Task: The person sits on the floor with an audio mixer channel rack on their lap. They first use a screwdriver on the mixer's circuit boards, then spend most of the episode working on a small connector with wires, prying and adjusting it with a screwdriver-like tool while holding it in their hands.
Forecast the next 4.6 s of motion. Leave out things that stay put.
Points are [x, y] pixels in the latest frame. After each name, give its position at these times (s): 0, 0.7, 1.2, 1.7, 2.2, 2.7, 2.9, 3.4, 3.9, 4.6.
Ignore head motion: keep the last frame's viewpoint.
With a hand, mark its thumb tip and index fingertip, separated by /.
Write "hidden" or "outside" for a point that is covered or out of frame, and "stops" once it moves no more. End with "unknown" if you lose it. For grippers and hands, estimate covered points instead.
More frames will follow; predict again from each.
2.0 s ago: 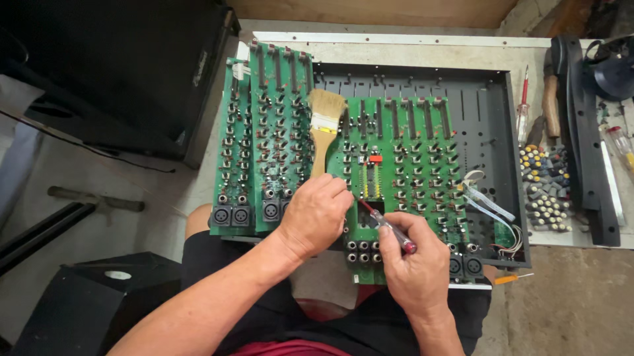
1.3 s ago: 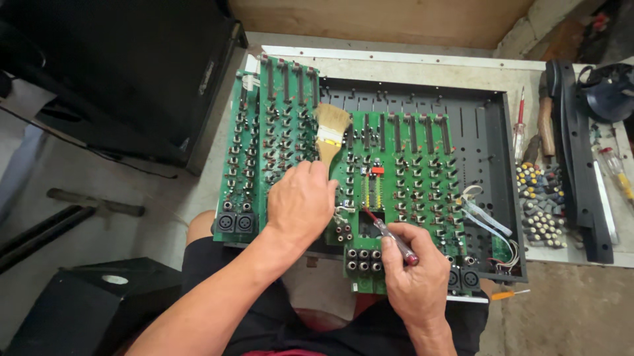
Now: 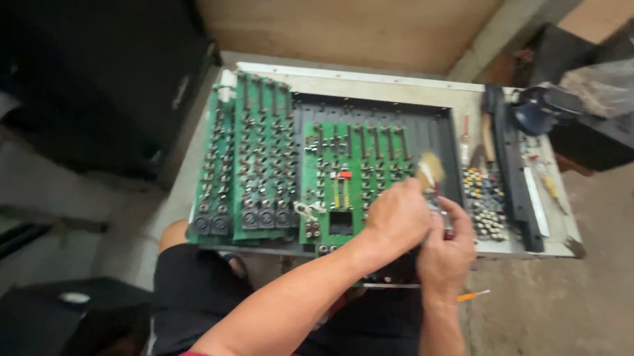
red tester screwdriver with clear handle: [443, 213] [367, 211] [348, 209] [343, 210] [341, 208] [364, 202] [385, 203] [401, 208] [411, 205] [333, 217]
left hand: [425, 205]/[412, 194] [315, 206]/[308, 203] [318, 214]/[317, 214] [312, 210]/[317, 204] [308, 221]/[310, 201] [295, 209]/[304, 200] [300, 208]/[300, 208] [302, 205]/[303, 206] [300, 205]/[302, 207] [302, 211]/[300, 212]
right hand: [436, 214]/[443, 201] [360, 219]/[366, 202] [341, 218]/[345, 202] [335, 223]/[338, 206] [335, 224]/[336, 211] [359, 212]/[364, 197] [379, 211]/[383, 199] [397, 215]/[400, 203] [417, 215]/[416, 201] [325, 230]/[329, 214]

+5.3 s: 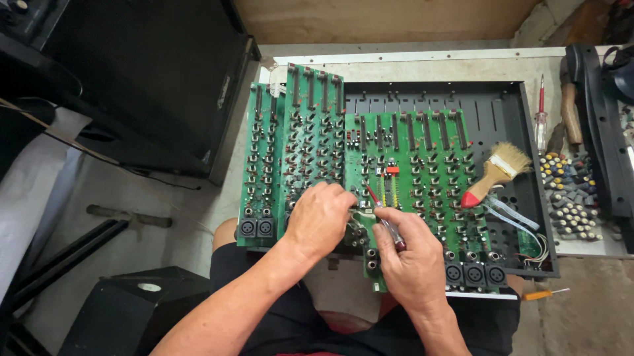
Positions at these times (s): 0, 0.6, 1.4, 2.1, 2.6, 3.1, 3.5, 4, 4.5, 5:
red tester screwdriver with clear handle: [382, 216] [381, 215] [380, 213] [396, 211] [406, 225] [382, 280] [342, 314] [339, 317] [376, 332] outside
small black jack connector with white wires: [358, 229] [358, 227] [359, 218] [372, 227] [388, 243] [361, 298] [310, 345] [301, 342] outside outside
left hand: [347, 210]/[348, 206] [347, 211]/[351, 207] [352, 198]/[350, 196] [365, 212]/[365, 211] [377, 259]/[372, 224] [349, 325]/[342, 282] outside/[305, 334] outside/[301, 322] outside outside/[290, 330]
right hand: [376, 228]/[379, 210] [373, 227]/[377, 210] [372, 228]/[375, 211] [384, 239]/[394, 217] [407, 248]/[414, 226] [387, 305]/[395, 278] [340, 352]/[357, 324] [345, 354]/[353, 327] outside/[392, 338] outside

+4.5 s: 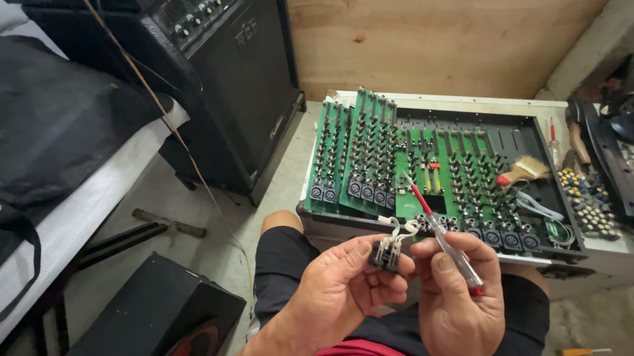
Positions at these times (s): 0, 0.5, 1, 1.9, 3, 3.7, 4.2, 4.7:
red tester screwdriver with clear handle: [440, 233] [478, 255] [446, 289] [414, 295] [411, 280] [441, 271] [439, 280] [463, 275]
small black jack connector with white wires: [386, 253] [378, 246] [359, 237] [357, 238] [358, 227] [361, 221] [364, 228] [399, 254]
left hand: [360, 240]/[395, 246] [359, 248]/[370, 229] [357, 249]/[360, 225] [350, 249]/[359, 224] [355, 238]/[357, 212] [365, 239]/[354, 212] [365, 244]/[360, 219] [403, 272]/[395, 241]
right hand: [444, 260]/[454, 237] [518, 301]/[498, 276] [460, 299]/[451, 281] [413, 300]/[421, 286] [414, 287]/[418, 271] [451, 282]/[450, 265] [452, 293]/[447, 274] [423, 256]/[416, 249]

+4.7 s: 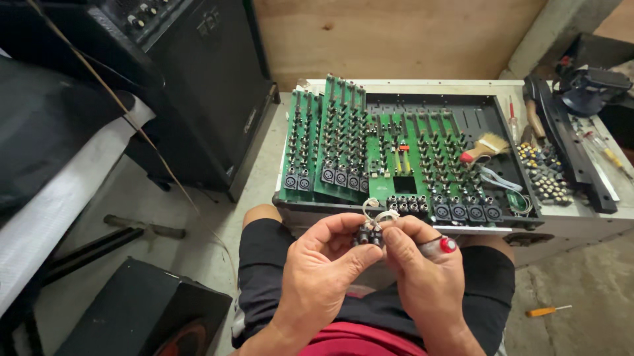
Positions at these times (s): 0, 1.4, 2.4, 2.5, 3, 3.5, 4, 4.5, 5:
red tester screwdriver with clear handle: [430, 248] [400, 227] [403, 234] [414, 236] [412, 255] [414, 257] [415, 250] [431, 236] [413, 261]
small black jack connector with white wires: [369, 233] [358, 219] [357, 228] [356, 227] [365, 238] [367, 245] [366, 247] [355, 232] [361, 233]
left hand: [373, 250]/[366, 222] [359, 231]/[359, 216] [365, 243]/[350, 215] [363, 241]/[349, 216] [363, 253]/[358, 229] [366, 259]/[365, 236] [367, 262]/[365, 238] [358, 246]/[358, 226] [355, 244]/[358, 226]
right hand: [393, 234]/[386, 228] [373, 216]/[364, 220] [376, 225]/[368, 223] [386, 226]/[388, 221] [380, 237]/[384, 219] [382, 233]/[385, 230] [380, 234]/[381, 236] [406, 226]/[400, 216] [378, 237]/[380, 230]

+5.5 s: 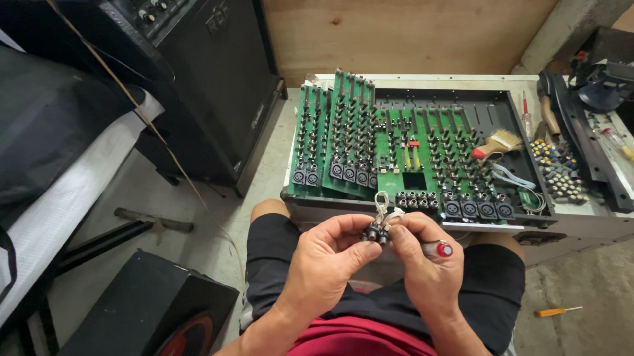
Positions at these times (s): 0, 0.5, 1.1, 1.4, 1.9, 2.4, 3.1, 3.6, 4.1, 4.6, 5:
red tester screwdriver with clear handle: [433, 249] [432, 245] [429, 228] [426, 231] [427, 241] [431, 229] [431, 228] [411, 238] [410, 237] [391, 247] [397, 245]
small black jack connector with white wires: [376, 231] [377, 232] [363, 222] [366, 227] [367, 229] [373, 238] [364, 232] [361, 231] [363, 235] [355, 226] [363, 231]
left hand: [375, 247]/[377, 225] [376, 248]/[377, 226] [363, 235]/[362, 216] [367, 241]/[365, 220] [363, 239]/[362, 222] [368, 251]/[369, 232] [352, 234]/[360, 219] [348, 222]/[351, 214] [351, 218]/[356, 220] [338, 208]/[351, 219] [353, 215]/[359, 230]
right hand: [397, 230]/[391, 225] [398, 229]/[391, 226] [402, 217]/[396, 212] [402, 221]/[398, 199] [383, 237]/[394, 205] [402, 218]/[401, 195] [401, 221]/[394, 211] [381, 240]/[374, 237] [378, 238]/[374, 242] [359, 254]/[365, 224] [370, 241]/[375, 226]

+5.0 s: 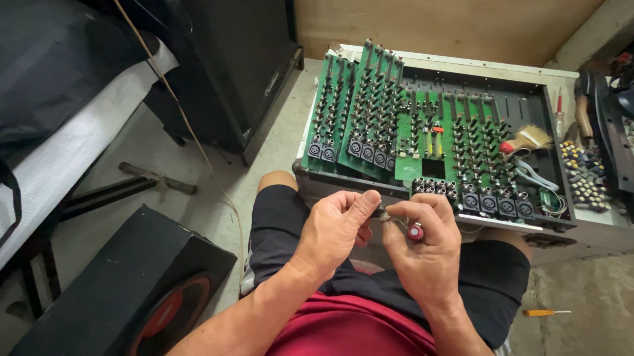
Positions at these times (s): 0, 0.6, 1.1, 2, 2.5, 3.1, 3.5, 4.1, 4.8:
red tester screwdriver with clear handle: [414, 231] [417, 236] [445, 235] [439, 232] [431, 230] [424, 217] [414, 223] [425, 215] [435, 220]
small black jack connector with white wires: [379, 213] [381, 214] [377, 200] [353, 184] [360, 189] [356, 186] [354, 183] [362, 183] [367, 186]
left hand: [372, 195]/[374, 212] [374, 196]/[376, 215] [357, 191]/[362, 196] [350, 197]/[343, 176] [355, 200]/[353, 180] [351, 196]/[354, 176] [349, 192]/[350, 175] [354, 193]/[357, 176] [359, 195]/[362, 180]
right hand: [386, 224]/[393, 210] [380, 226]/[394, 213] [418, 218]/[417, 202] [442, 232]/[442, 213] [436, 231]/[434, 214] [437, 221]/[425, 205] [410, 228]/[414, 212] [441, 224]/[431, 206] [449, 226]/[444, 211]

